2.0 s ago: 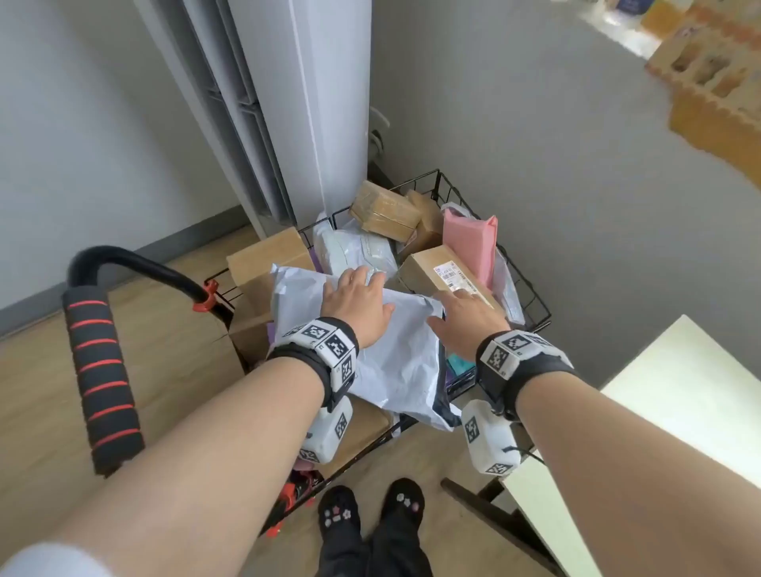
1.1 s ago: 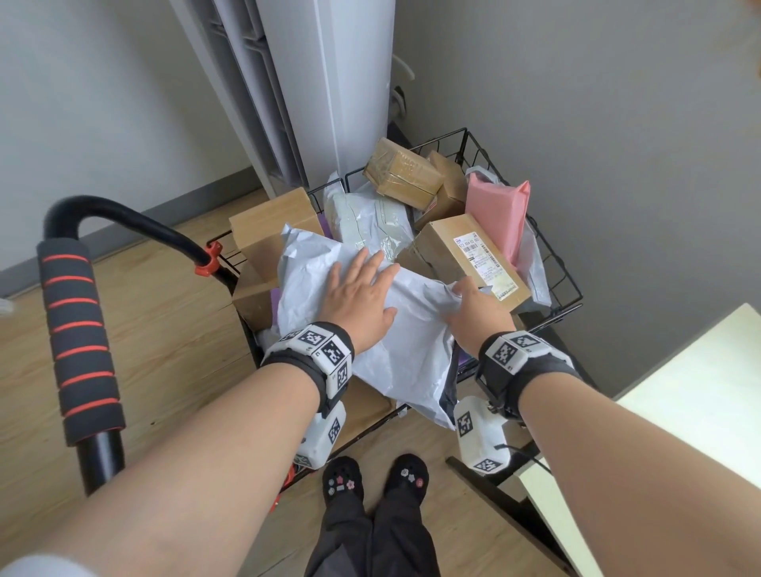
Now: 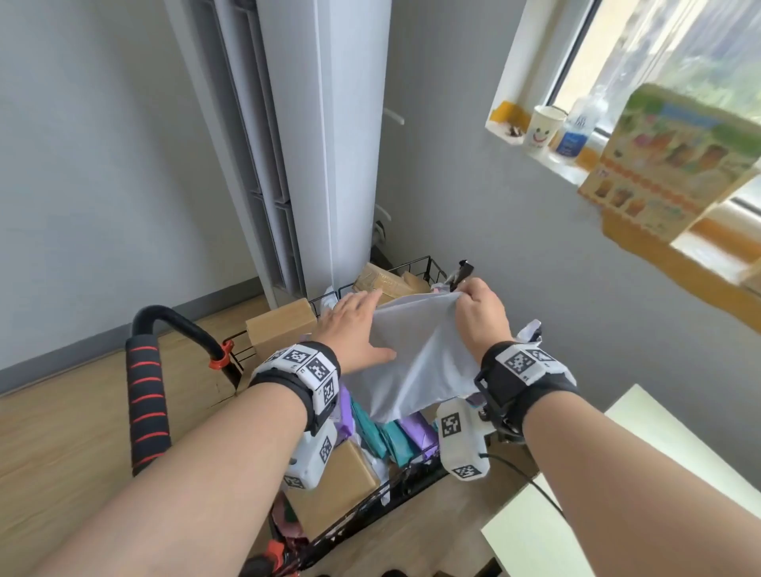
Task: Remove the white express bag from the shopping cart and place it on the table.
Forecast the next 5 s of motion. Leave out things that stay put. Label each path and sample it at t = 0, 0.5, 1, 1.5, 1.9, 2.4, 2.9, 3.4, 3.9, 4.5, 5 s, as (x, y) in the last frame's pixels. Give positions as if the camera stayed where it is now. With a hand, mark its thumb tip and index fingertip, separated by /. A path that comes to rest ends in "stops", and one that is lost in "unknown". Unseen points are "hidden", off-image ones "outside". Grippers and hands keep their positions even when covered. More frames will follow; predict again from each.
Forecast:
white express bag: (402, 355) (434, 334) (438, 257) (461, 265) (455, 263) (482, 261) (600, 307) outside outside hidden hidden
left hand: (396, 353)/(378, 286) (427, 345)/(405, 281) (457, 269)/(404, 219) (461, 244)/(422, 202) (462, 249)/(388, 194) (462, 192)/(463, 225) (589, 224)/(571, 260) outside unknown
right hand: (469, 301)/(454, 297) (505, 256)/(489, 254) (454, 215)/(463, 243) (472, 222)/(480, 226) (454, 247)/(462, 243) (520, 250)/(502, 259) (624, 303)/(618, 296) outside outside unknown

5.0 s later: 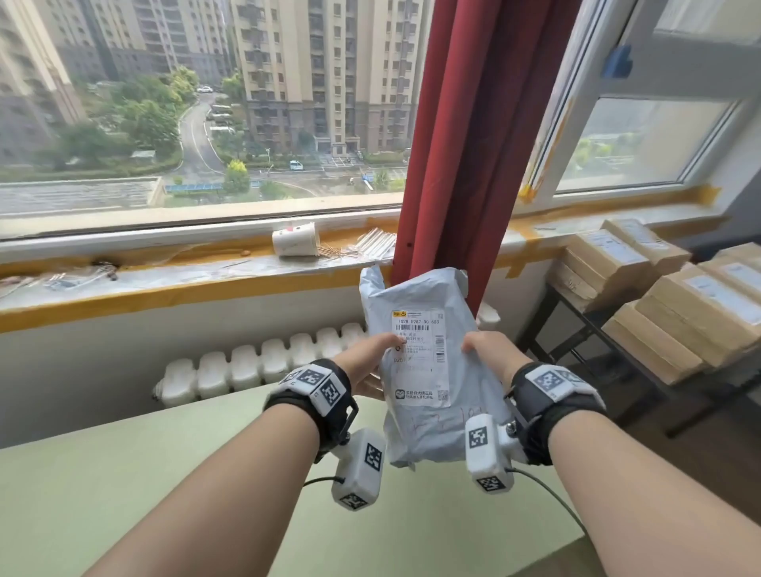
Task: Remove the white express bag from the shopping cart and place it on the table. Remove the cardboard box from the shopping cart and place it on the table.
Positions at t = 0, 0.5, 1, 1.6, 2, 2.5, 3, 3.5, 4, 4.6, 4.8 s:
white express bag: (430, 364) (478, 373) (470, 377) (462, 373) (469, 371) (456, 366) (456, 366) (456, 366) hidden hidden hidden
left hand: (403, 340)/(402, 355) (457, 349)/(454, 361) (449, 356)/(441, 367) (443, 349)/(433, 365) (440, 338)/(425, 356) (404, 337)/(400, 357) (291, 372)/(289, 383) outside outside unknown
right hand: (465, 349)/(463, 353) (493, 337)/(499, 354) (490, 344)/(494, 357) (481, 338)/(489, 355) (488, 325)/(490, 344) (463, 306)/(457, 314) (357, 325)/(349, 336) (126, 429)/(108, 450) outside outside outside

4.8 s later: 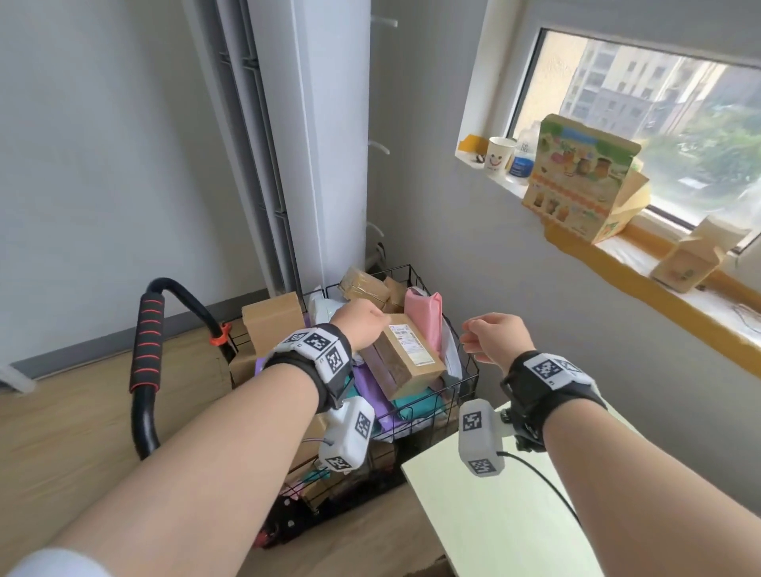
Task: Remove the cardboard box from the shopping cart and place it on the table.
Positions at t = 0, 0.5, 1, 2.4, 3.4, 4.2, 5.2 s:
cardboard box with shipping label: (402, 355) (402, 355) (402, 355) (398, 330) (422, 285) (561, 341) hidden
left hand: (390, 315)/(389, 329) (381, 302)/(376, 313) (380, 313)/(367, 327) (390, 300)/(368, 312) (404, 258)/(402, 263) (552, 287)/(536, 296) unknown
right hand: (475, 323)/(462, 326) (452, 313)/(442, 317) (423, 319)/(418, 321) (440, 320)/(433, 322) (444, 262)/(432, 288) (607, 326)/(578, 342) unknown

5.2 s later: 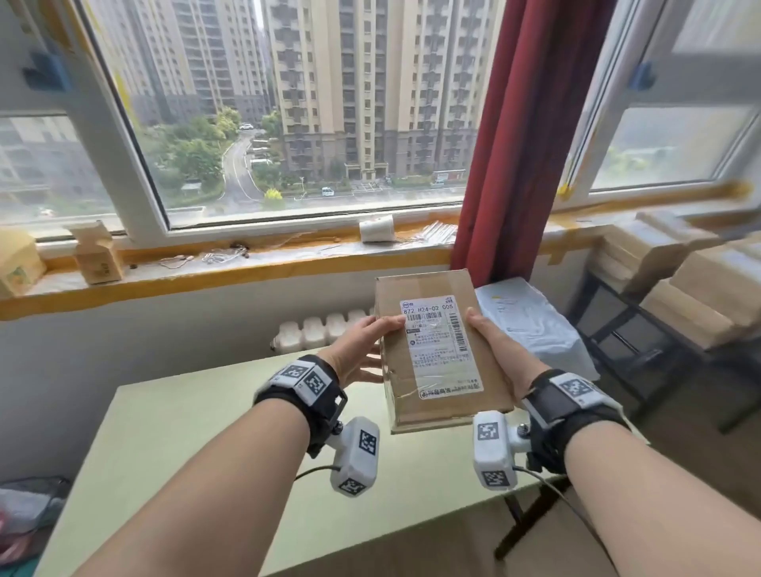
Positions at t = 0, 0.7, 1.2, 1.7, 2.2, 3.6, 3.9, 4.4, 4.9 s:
cardboard box with shipping label: (439, 350) (551, 281) (543, 276) (534, 290) (535, 292) (516, 283) stops
left hand: (406, 320)/(402, 330) (519, 253)/(518, 273) (516, 253)/(517, 275) (517, 268)/(500, 292) (517, 272)/(499, 292) (493, 255)/(493, 263) (478, 259)/(473, 258) (412, 283)/(410, 285) (287, 339)/(288, 340)
right hand: (464, 311)/(448, 337) (581, 251)/(561, 275) (563, 256)/(553, 272) (552, 269)/(545, 283) (549, 272)/(549, 292) (551, 232)/(544, 241) (523, 240)/(519, 246) (450, 258)/(445, 266) (343, 295)/(338, 306)

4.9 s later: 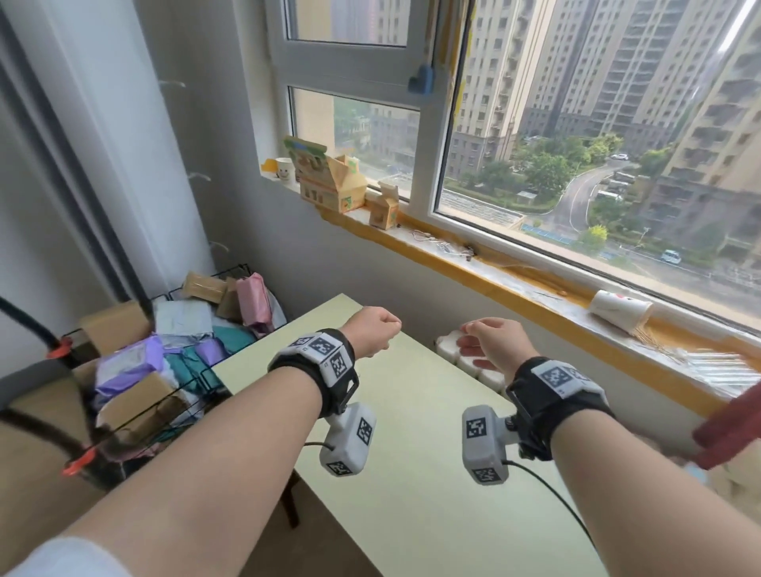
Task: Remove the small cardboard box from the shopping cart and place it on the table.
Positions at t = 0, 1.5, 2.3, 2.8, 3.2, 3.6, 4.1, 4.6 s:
small cardboard box: (117, 327) (117, 327) (117, 327) (117, 327) (121, 327) (125, 330) (138, 297) (168, 271)
left hand: (395, 324)/(401, 328) (116, 270)/(126, 275) (115, 278)/(122, 280) (113, 298)/(109, 294) (123, 320)/(114, 296) (125, 324)/(116, 306) (131, 280)/(111, 280) (151, 238)/(151, 257)
right hand: (469, 328)/(458, 333) (192, 261)/(192, 263) (181, 270)/(176, 274) (163, 288)/(158, 293) (169, 303)/(164, 306) (173, 306)/(168, 310) (161, 279)/(161, 284) (151, 246)/(166, 253)

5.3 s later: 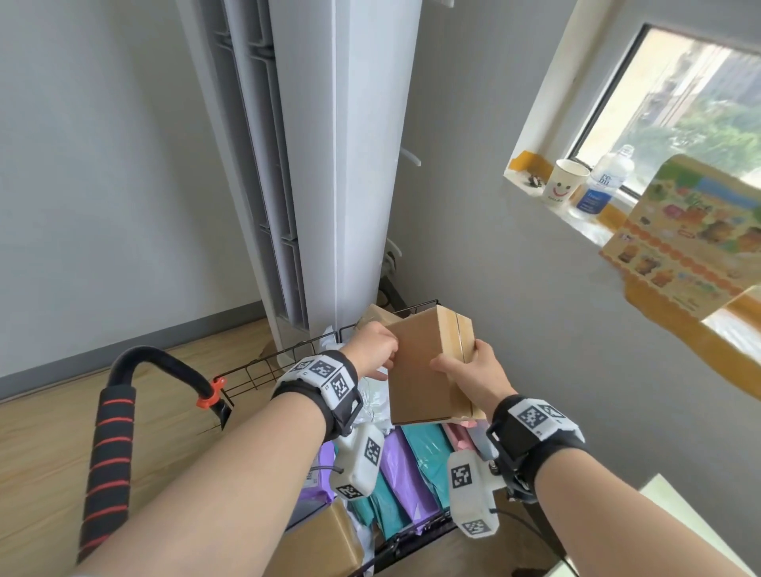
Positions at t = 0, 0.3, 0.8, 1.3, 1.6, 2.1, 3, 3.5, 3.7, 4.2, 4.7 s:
small cardboard box: (433, 365) (440, 337) (443, 333) (473, 340) (482, 353) (566, 388) hidden hidden hidden hidden hidden
left hand: (391, 346)/(403, 347) (413, 291)/(414, 325) (474, 308)/(417, 287) (443, 295)/(450, 307) (467, 299)/(469, 325) (561, 332)/(563, 376) unknown
right hand: (430, 358)/(459, 346) (465, 330)/(458, 337) (461, 313)/(478, 319) (487, 320)/(494, 327) (505, 333)/(514, 340) (597, 379)/(587, 383) unknown

